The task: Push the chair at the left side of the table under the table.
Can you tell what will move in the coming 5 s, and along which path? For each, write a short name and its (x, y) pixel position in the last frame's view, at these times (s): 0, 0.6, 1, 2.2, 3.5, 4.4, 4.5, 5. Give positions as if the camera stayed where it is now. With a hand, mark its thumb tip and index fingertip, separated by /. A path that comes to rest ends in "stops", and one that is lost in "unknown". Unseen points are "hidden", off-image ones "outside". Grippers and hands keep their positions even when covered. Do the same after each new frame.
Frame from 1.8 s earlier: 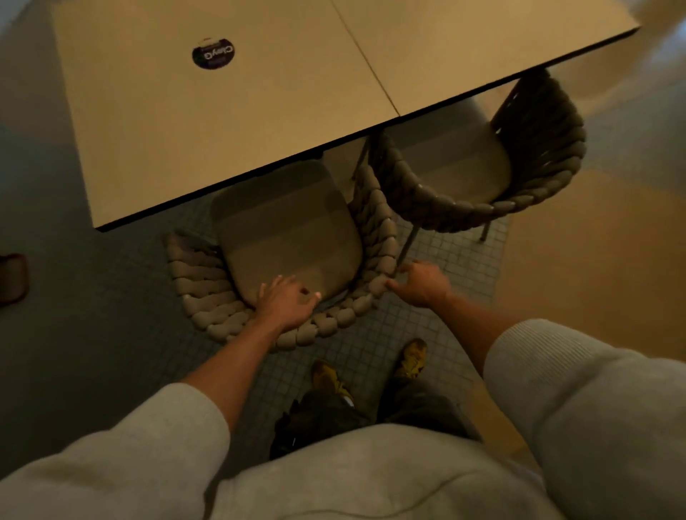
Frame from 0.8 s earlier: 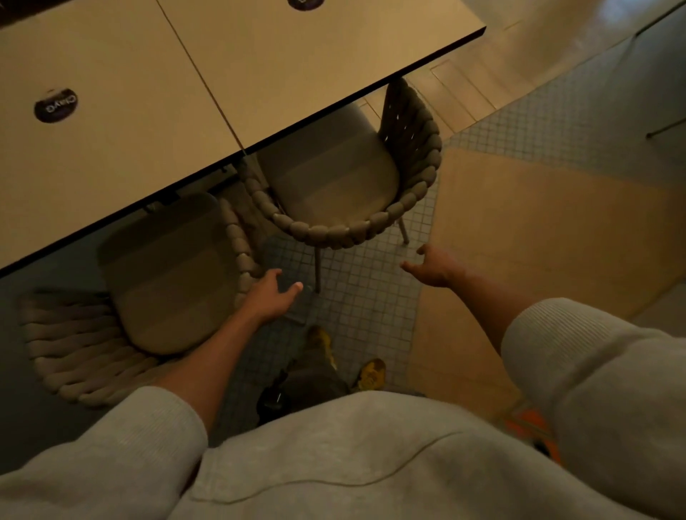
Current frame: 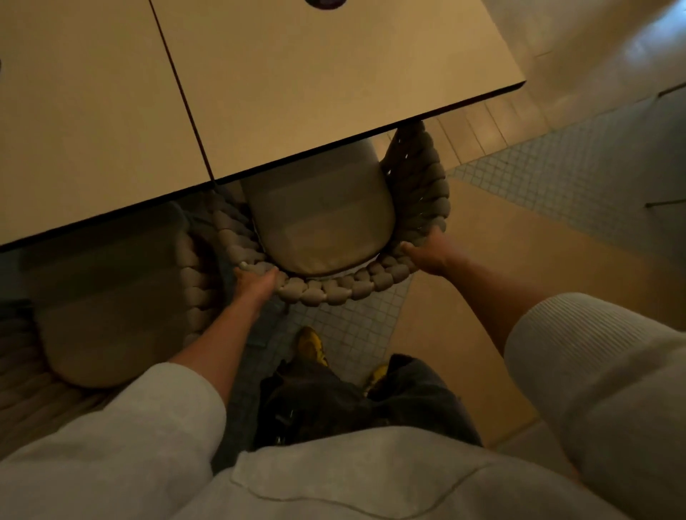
woven beige armchair: (327, 214) (340, 220) (356, 224) (374, 239) (378, 235) (383, 243) stops
left hand: (280, 266)/(248, 270) (276, 275)/(244, 273) (300, 289)/(270, 285) (318, 313)/(285, 307) (327, 307)/(295, 304) (347, 313)/(310, 302) (351, 325)/(314, 316) (330, 351)/(290, 337)
right hand: (400, 242)/(425, 231) (430, 207)/(464, 179) (444, 209)/(458, 188) (463, 244)/(481, 225) (466, 230)/(479, 211) (444, 261)/(461, 244) (437, 271)/(452, 263) (418, 293)/(431, 261)

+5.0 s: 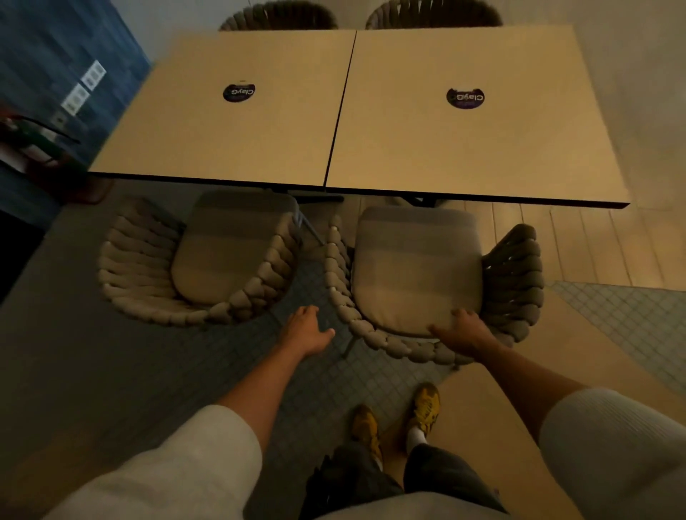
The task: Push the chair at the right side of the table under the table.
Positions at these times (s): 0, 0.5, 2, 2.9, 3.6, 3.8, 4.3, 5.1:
left hand: (335, 329)/(313, 307) (430, 332)/(404, 299) (679, 120)/(633, 117) outside/(586, 2) outside outside outside (485, 21)/(501, 44)
right hand: (429, 324)/(456, 310) (495, 324)/(525, 317) outside outside outside outside outside outside

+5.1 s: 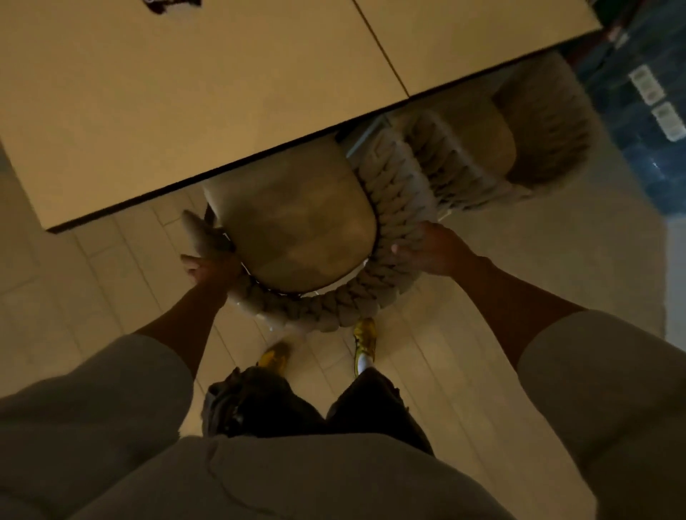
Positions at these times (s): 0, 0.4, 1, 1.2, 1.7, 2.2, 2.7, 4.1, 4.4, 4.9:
woven beige armchair: (305, 231) (318, 233) (323, 233) (324, 235) (325, 250) (313, 252) (312, 255) (297, 236) stops
left hand: (245, 252)/(203, 257) (212, 253)/(205, 265) (241, 263)/(212, 265) (244, 272)/(222, 275) (247, 291)/(222, 294) (227, 289)/(206, 290) (229, 290)/(205, 292) (316, 274)/(278, 242) (360, 264)/(324, 243) (506, 249)/(461, 233)
right hand: (388, 247)/(409, 235) (406, 202)/(428, 179) (405, 179)/(426, 175) (409, 178)/(426, 174) (413, 201)/(427, 197) (405, 200)/(419, 196) (405, 202)/(419, 196) (394, 244)/(418, 206) (429, 246)/(454, 216) (570, 241)/(582, 225)

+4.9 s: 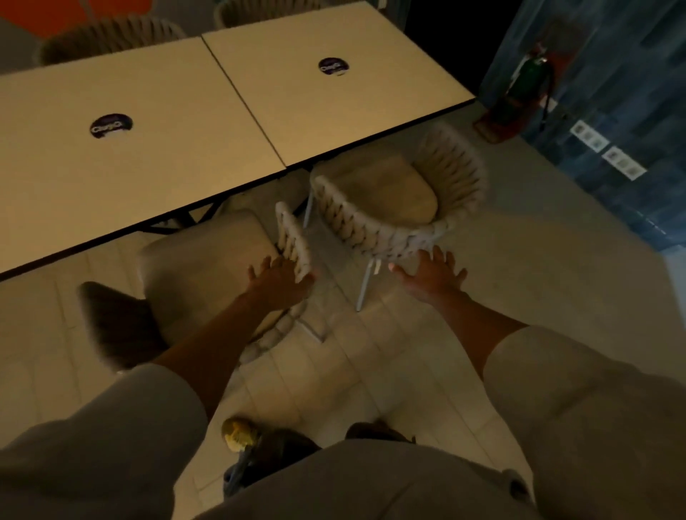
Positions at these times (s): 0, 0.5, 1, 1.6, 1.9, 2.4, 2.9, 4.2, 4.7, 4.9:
woven beige armchair: (391, 193) (391, 193) (391, 193) (391, 193) (391, 193) (402, 202) (403, 211) (401, 212) (403, 210) (410, 201)
left hand: (316, 272)/(294, 264) (397, 230)/(355, 225) (411, 188)/(382, 191) (402, 179)/(371, 188) (391, 193)/(360, 206) (371, 214)/(349, 218) (375, 227)/(352, 230) unknown
right hand: (391, 262)/(421, 250) (466, 225)/(492, 212) (467, 177)/(487, 168) (480, 144)/(494, 126) (469, 152)/(482, 142) (473, 171)/(481, 156) (473, 191)/(483, 172) stops

